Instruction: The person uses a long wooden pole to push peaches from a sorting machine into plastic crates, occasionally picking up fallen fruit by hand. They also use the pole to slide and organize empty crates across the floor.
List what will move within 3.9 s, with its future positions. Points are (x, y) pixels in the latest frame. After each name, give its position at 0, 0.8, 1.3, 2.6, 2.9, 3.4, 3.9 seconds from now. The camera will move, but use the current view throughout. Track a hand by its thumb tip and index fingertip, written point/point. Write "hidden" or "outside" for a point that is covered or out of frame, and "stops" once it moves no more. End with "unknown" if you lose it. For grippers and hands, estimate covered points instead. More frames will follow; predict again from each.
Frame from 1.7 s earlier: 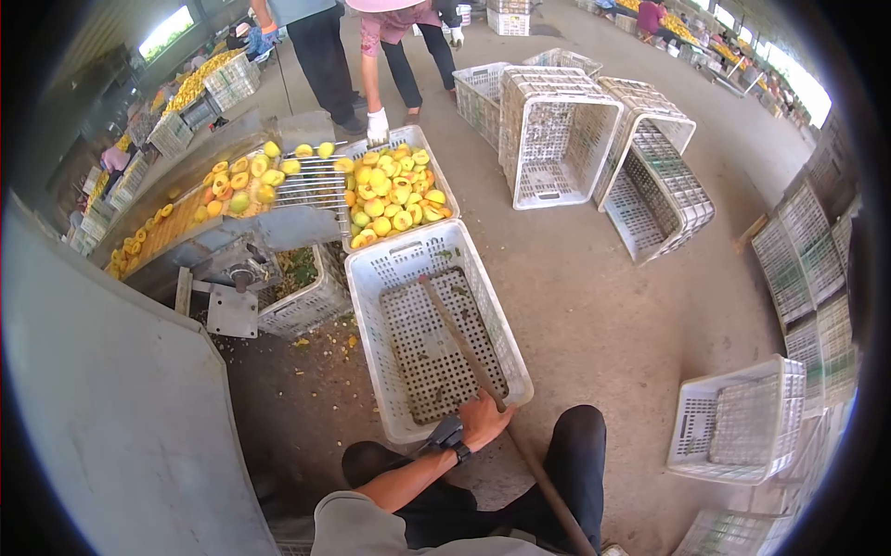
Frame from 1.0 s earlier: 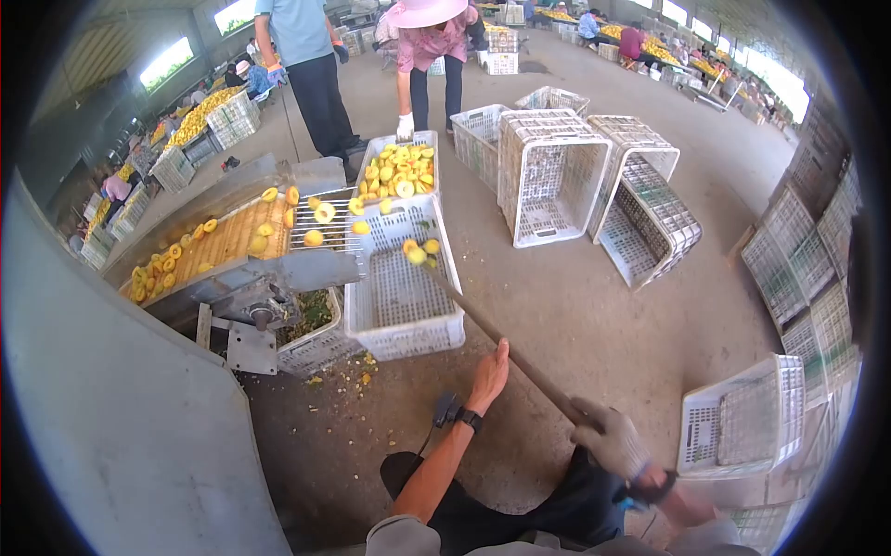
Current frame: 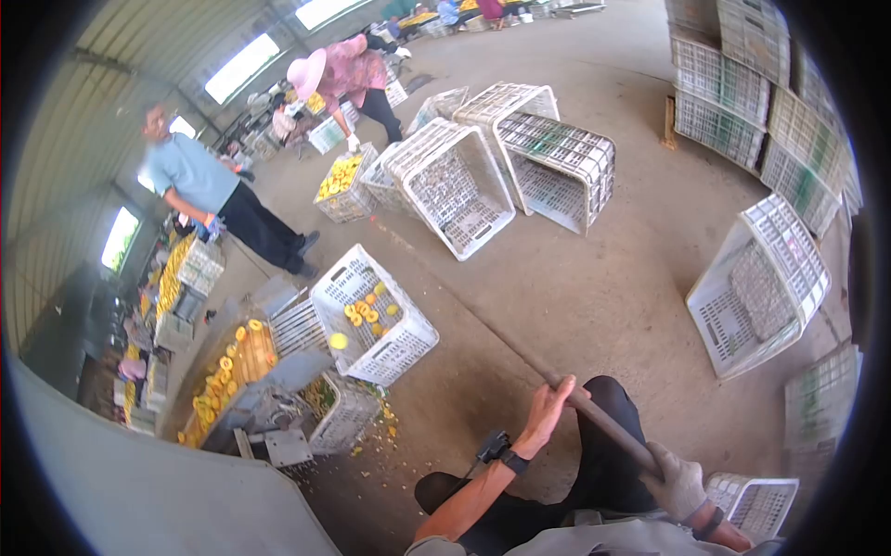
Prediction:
long wooden pole: (536, 366) (555, 282) (579, 327) (616, 395) (608, 402) (609, 396) (631, 393)
dirty white plastic crate: (452, 188) (479, 177) (478, 188) (412, 365) (415, 350) (440, 326) (453, 382)
left hand: (570, 378)/(579, 390) (555, 275)/(559, 281) (604, 337)/(607, 347) (530, 413)/(509, 419) (472, 409)/(452, 424) (454, 369)/(443, 376) (424, 425)/(422, 432)
right hand: (643, 481)/(653, 448) (629, 395)/(636, 377) (651, 441)/(658, 431) (757, 439)/(765, 434) (748, 455)/(751, 448) (747, 466)/(755, 459) (777, 468)/(785, 461)

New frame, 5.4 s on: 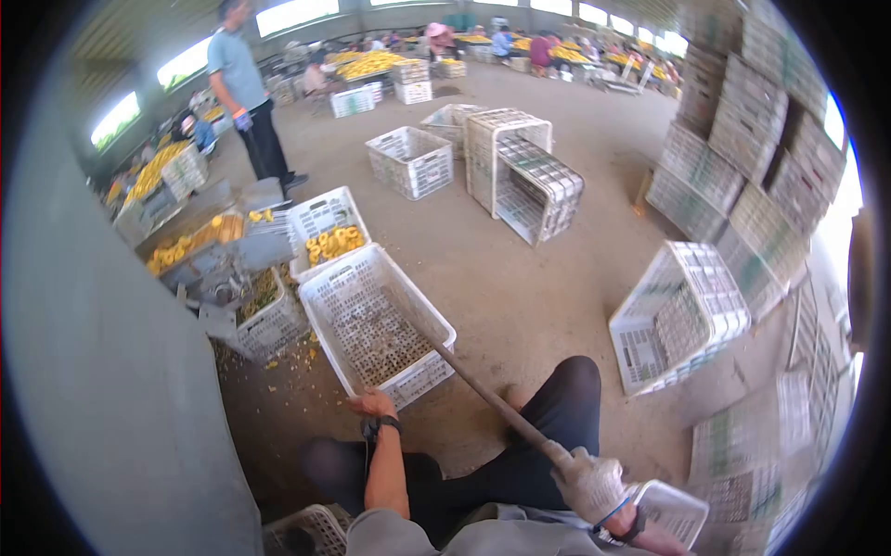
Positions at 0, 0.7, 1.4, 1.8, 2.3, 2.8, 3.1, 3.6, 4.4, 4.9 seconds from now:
long wooden pole: (480, 389) (529, 396) (504, 405) (487, 387) (482, 386) (481, 384) (482, 371) (482, 343) (479, 385) (473, 389)
white crate with green stripe: (678, 316) (678, 316) (678, 316) (674, 313) (609, 297) (454, 274) stops
left hand: (367, 387)/(345, 394) (494, 406)/(513, 383) (490, 405)/(504, 389) (491, 406)/(499, 389) (491, 406)/(497, 393) (493, 405)/(497, 393) (488, 380)/(491, 367) (480, 345)/(473, 321) (495, 396)/(497, 391) (495, 404)/(496, 401)
right hand: (560, 473)/(552, 446) (579, 463)/(591, 450) (698, 329)/(711, 302) (700, 305)/(698, 296) (680, 273)/(682, 271) (548, 308)/(549, 298) (519, 347)/(506, 327) (490, 366)/(475, 329) (545, 447)/(538, 418) (574, 461)/(562, 444)

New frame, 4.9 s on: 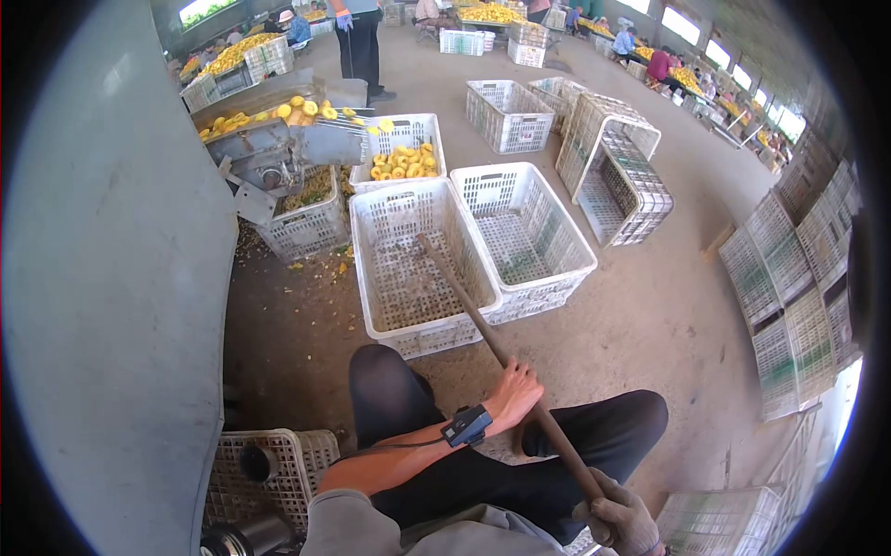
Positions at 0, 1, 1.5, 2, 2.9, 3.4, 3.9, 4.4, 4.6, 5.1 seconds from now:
long wooden pole: (512, 373) (497, 368) (489, 369) (492, 378) (507, 387) (502, 381) (496, 381) (499, 388) (519, 391) (493, 408)
left hand: (522, 396)/(525, 392) (496, 386)/(501, 384) (486, 389)/(491, 387) (482, 388)/(491, 386) (478, 388)/(494, 384) (478, 389)/(492, 385) (479, 390)/(489, 386) (478, 390)/(490, 384) (488, 387)/(502, 381) (501, 390)/(513, 381)
right hand: (595, 499)/(585, 472) (576, 512)/(579, 494) (551, 524)/(552, 515) (541, 529)/(541, 517) (544, 534)/(553, 519) (542, 535)/(547, 520) (541, 529)/(542, 518) (541, 531)/(544, 519) (542, 534)/(551, 514) (625, 528)/(637, 525)

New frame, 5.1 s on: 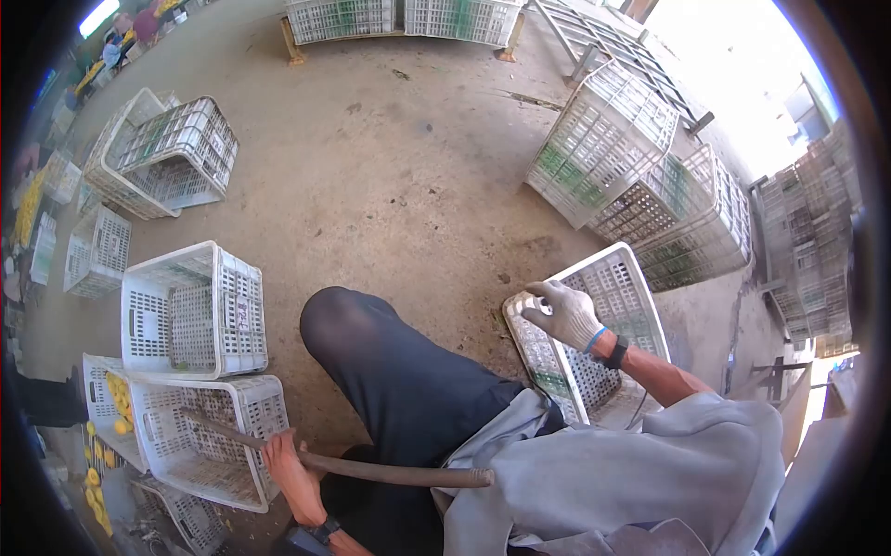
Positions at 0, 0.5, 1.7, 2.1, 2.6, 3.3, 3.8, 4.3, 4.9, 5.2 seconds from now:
long wooden pole: (320, 461) (311, 454) (317, 448) (310, 446) (307, 444) (307, 441) (312, 440) (280, 459) (295, 460) (291, 463)
white perforated crate: (592, 338) (566, 323) (320, 239) stops
white crate with red lettering: (601, 143) (601, 143) (601, 143) (603, 140) (598, 142) (529, 187) (492, 185) stops
right hand: (529, 319)/(534, 294) (530, 340)/(534, 333) (626, 135)/(640, 117) (655, 126)/(656, 139) (647, 142)/(646, 146) (603, 207)/(602, 190) (508, 355)/(478, 263) (439, 488)/(404, 491) (427, 485)/(397, 481) (425, 498)/(396, 496)

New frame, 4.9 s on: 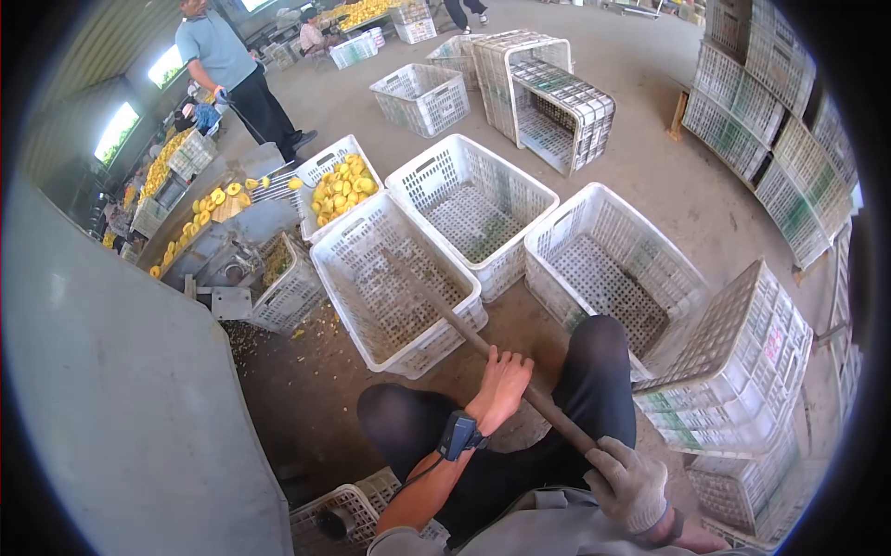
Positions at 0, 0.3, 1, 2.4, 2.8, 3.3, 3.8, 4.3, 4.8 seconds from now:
long wooden pole: (512, 378) (510, 377) (494, 376) stops
right hand: (593, 478)/(596, 456) (587, 484)/(591, 463) (579, 491)/(579, 477) stops

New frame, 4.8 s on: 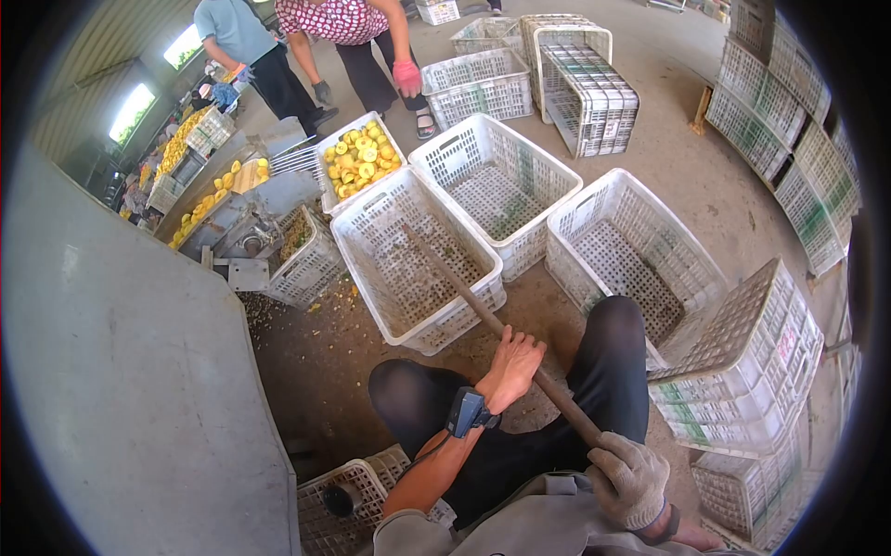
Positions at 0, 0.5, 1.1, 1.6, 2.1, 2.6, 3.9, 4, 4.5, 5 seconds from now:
long wooden pole: (518, 350) (517, 349) (516, 349) (516, 348) (516, 348) (517, 348) (482, 329) (475, 315) (400, 203) (476, 221)
white plastic crate: (359, 160) (359, 160) (359, 160) (359, 160) (359, 160) (359, 160) (359, 160) (359, 160) (321, 124) (328, 90)
dirty white plastic crate: (416, 260) (416, 260) (416, 260) (416, 260) (416, 260) (416, 260) (401, 254) (393, 245) (357, 197) (369, 189)
left hand: (521, 368)/(537, 352) (520, 368)/(536, 353) (520, 368)/(537, 352) (520, 367)/(537, 351) (520, 367)/(536, 350) (521, 367)/(536, 351) (502, 341)/(502, 324) (491, 325)/(489, 308) (474, 299)/(456, 270) (511, 296)/(492, 269)

